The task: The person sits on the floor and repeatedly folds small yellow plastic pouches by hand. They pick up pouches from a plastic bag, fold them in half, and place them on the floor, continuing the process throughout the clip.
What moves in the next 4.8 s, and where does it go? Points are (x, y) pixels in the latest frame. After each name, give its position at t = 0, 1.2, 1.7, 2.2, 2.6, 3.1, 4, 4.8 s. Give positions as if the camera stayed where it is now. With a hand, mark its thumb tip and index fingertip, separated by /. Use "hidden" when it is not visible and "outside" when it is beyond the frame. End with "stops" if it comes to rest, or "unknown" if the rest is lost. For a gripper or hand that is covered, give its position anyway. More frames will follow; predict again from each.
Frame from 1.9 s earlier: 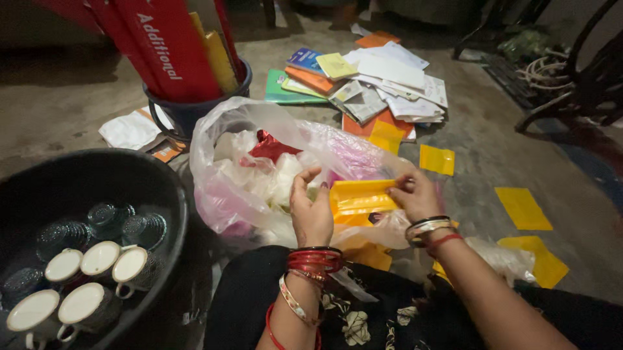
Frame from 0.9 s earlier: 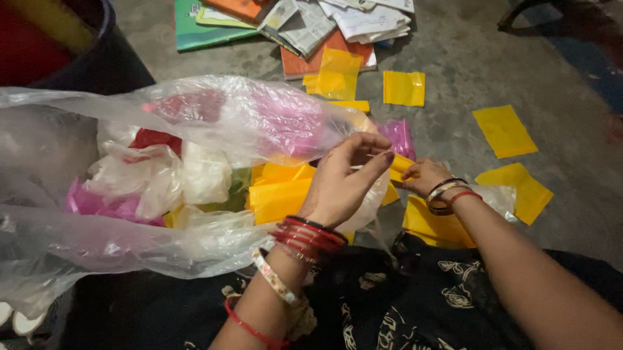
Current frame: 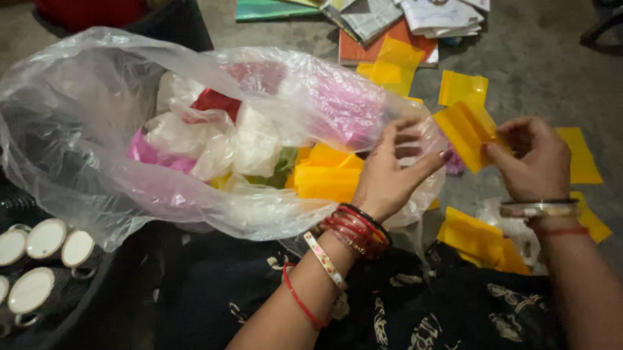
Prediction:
yellow plastic pouch: (469, 133) (446, 169) (440, 191) (451, 179) (469, 172) (464, 190) (448, 168) (468, 164)
left hand: (444, 159)/(417, 121) (425, 181)/(432, 131) (419, 178)/(428, 134) (403, 178)/(433, 146) (431, 165)/(427, 143) (420, 175)/(426, 174) (412, 165)/(413, 139) (400, 150)/(405, 138)
right hand: (490, 145)/(503, 133) (476, 162)/(461, 157) (448, 197)/(439, 180) (448, 182)/(448, 173) (479, 170)/(476, 152) (480, 175)/(477, 162) (463, 171)/(471, 157) (484, 161)/(472, 144)

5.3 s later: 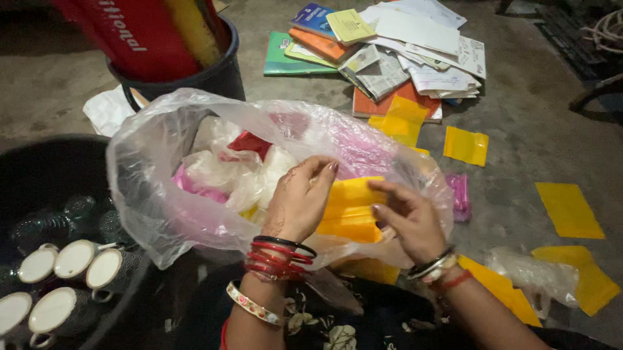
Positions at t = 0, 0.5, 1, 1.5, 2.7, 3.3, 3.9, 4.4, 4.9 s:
yellow plastic pouch: (352, 197) (367, 207) stops
yellow plastic pouch: hidden hidden hidden (449, 229) (478, 230) (462, 224) (463, 220) (457, 225) (439, 206)
left hand: (331, 168)/(330, 165) (363, 176)/(358, 158) (414, 201)/(412, 184) (421, 204)/(420, 187) (443, 229)/(434, 196) (435, 216)/(442, 193) (435, 211)/(429, 206) (436, 223)/(435, 210) (357, 164)/(365, 163)
right hand: (376, 212)/(371, 189) (403, 206)/(398, 198) (436, 234)/(430, 219) (448, 225)/(448, 220) (496, 212)/(502, 204) (479, 227)/(469, 205) (484, 222)/(476, 212) (482, 216)/(473, 210) (469, 206)/(466, 197)

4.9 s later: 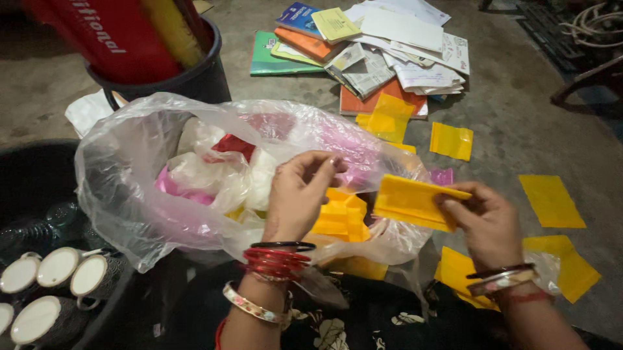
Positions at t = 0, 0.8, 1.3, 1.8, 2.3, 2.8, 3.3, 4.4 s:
yellow plastic pouch: (417, 203) (310, 213) stops
yellow plastic pouch: hidden hidden hidden hidden (449, 212) (474, 204) (440, 228) (412, 207)
left hand: (332, 165)/(341, 163) (373, 190)/(372, 182) (404, 204)/(401, 193) (410, 208)/(410, 199) (410, 210)/(410, 203) (417, 219)/(416, 209) (412, 210)/(414, 207) (393, 205)/(392, 165)
right hand: (446, 202)/(443, 192) (400, 198)/(393, 187) (426, 220)/(419, 208) (384, 214)/(375, 198) (459, 224)/(457, 209) (495, 199)/(486, 195) (463, 222)/(451, 204) (442, 227)/(434, 203)

